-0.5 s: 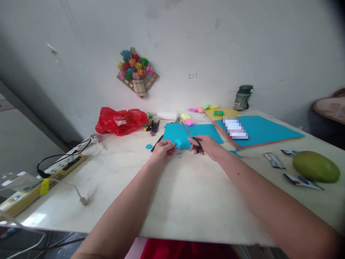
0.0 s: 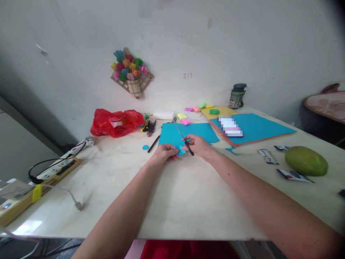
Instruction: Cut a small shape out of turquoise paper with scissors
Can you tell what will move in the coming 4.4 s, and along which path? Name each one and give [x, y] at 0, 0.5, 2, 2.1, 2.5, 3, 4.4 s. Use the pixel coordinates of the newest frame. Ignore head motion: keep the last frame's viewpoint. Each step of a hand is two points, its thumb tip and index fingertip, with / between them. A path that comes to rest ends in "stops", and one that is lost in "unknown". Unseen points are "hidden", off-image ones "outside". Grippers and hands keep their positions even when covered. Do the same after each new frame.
large black-handled scissors: [185, 142] [185, 141] [182, 151] [182, 152] [179, 159] [178, 162] [178, 162]
small turquoise paper cutout: [181, 150] [179, 149] [165, 139] [166, 139] [168, 140] [172, 140] [179, 146]
left hand: [181, 150]/[176, 152] [180, 147]/[175, 148] [163, 137]/[161, 137] [164, 137]/[161, 137] [166, 138]/[164, 140] [168, 141]/[167, 141] [178, 147]/[176, 149]
right hand: [181, 149]/[182, 141] [180, 146]/[183, 139] [184, 155]/[183, 151] [184, 156]/[182, 152] [179, 162]/[177, 158] [183, 161]/[177, 161] [182, 142]/[183, 145]

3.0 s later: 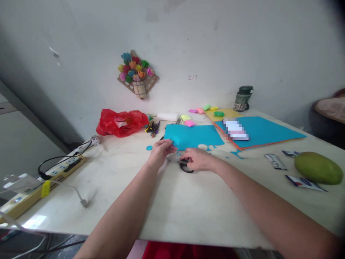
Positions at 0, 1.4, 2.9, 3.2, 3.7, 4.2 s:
small turquoise paper cutout: [176, 142] [183, 147] [182, 147] [182, 146] [174, 140] [173, 138]
left hand: [173, 142]/[171, 142] [182, 148]/[180, 150] [181, 149]/[179, 147] [180, 146]/[178, 148] [172, 142]/[170, 142] [172, 142]/[170, 142]
right hand: [187, 163]/[181, 162] [186, 143]/[187, 147] [185, 146]/[188, 148] [185, 146]/[186, 148] [180, 166]/[179, 161] [185, 166]/[182, 161]

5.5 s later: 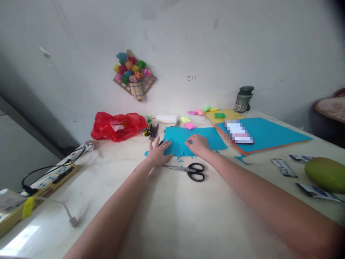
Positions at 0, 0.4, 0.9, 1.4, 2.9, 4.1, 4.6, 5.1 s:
large black-handled scissors: [188, 170] [188, 170] [188, 170] [188, 170] [188, 170] [189, 173] [204, 175] [208, 174]
small turquoise paper cutout: [187, 145] [182, 146] [178, 146] [179, 148] [178, 145] [171, 139] [175, 140] hidden
black pen: [161, 143] [162, 146] [163, 150] [159, 151] hidden hidden hidden [149, 150]
left hand: [174, 155]/[173, 143] [169, 149]/[169, 141] [168, 146]/[163, 144] [161, 146]/[160, 144] [168, 148]/[164, 142] [170, 135]/[169, 139] [174, 140]/[172, 141] [172, 142]/[170, 144]
right hand: [186, 143]/[187, 144] [183, 151]/[180, 145] [182, 156]/[179, 150] [181, 156]/[178, 149] [181, 144]/[183, 146] [173, 169]/[166, 161] [189, 174]/[178, 167] [204, 145]/[209, 141]

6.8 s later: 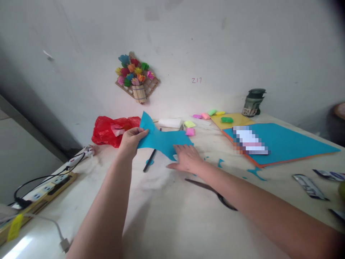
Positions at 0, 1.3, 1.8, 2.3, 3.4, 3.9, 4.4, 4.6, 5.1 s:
small turquoise paper cutout: hidden hidden [180, 144] [185, 147] [188, 150] stops
turquoise paper sheet with cut edge: [164, 140] [156, 134] stops
left hand: [149, 131]/[145, 134] [146, 140]/[144, 142] [181, 145]/[178, 149] [188, 151]/[188, 151] [191, 159]/[190, 153] [189, 153]/[185, 154] stops
right hand: [168, 165]/[174, 147] [175, 136]/[175, 131] [184, 134]/[182, 143] [188, 147]/[190, 151] [191, 150]/[194, 153] [191, 152]/[193, 154] [191, 151]/[193, 153] [191, 153]/[193, 154] [191, 155]/[193, 156]

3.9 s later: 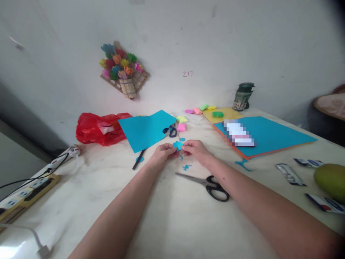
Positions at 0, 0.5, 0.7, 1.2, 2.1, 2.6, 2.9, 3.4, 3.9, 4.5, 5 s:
large black-handled scissors: [207, 183] [207, 183] [207, 183] [207, 183] [207, 183] [207, 183] [203, 177] [202, 172] [212, 162] [197, 142] [198, 148]
small turquoise paper cutout: [178, 145] [179, 148] [180, 147] [178, 148] [177, 148] [174, 146] [174, 146] [174, 148] [172, 148] [177, 152] [180, 157]
left hand: [178, 148]/[175, 149] [180, 151]/[177, 151] [179, 150]/[177, 150] [179, 149]/[175, 150] [177, 148]/[175, 148] [176, 148]/[174, 147] [177, 149]/[171, 148] [177, 150]/[172, 148] [175, 150]/[170, 148] [179, 153]/[177, 151] [182, 159]/[181, 155]
right hand: [181, 147]/[183, 149] [181, 146]/[183, 149] [181, 149]/[183, 149] [180, 150]/[183, 151] [178, 152]/[183, 156] [208, 185]/[201, 173] [206, 177]/[202, 173] [213, 179]/[205, 173] [223, 167]/[210, 163] [194, 145]/[193, 144] [190, 155]/[191, 147]

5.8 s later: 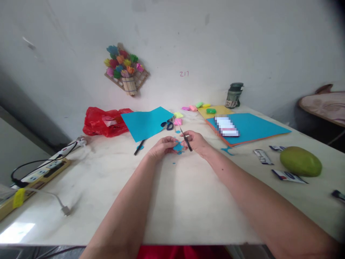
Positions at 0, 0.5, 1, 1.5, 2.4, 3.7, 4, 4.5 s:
large black-handled scissors: [186, 140] [186, 137] [188, 136] [191, 142] [188, 146] stops
small turquoise paper cutout: [178, 147] [178, 142] [174, 137] [168, 135] [171, 139] stops
left hand: [178, 144]/[177, 142] [180, 144]/[177, 144] [175, 139]/[172, 142] [168, 135]/[167, 138] [168, 139]/[168, 139] stops
right hand: [181, 144]/[181, 136] [181, 142]/[182, 135] [184, 141]/[184, 137] [191, 145]/[192, 149] [187, 151]/[193, 154] [186, 151]/[189, 155] [186, 151]/[189, 155] [185, 151]/[192, 155]

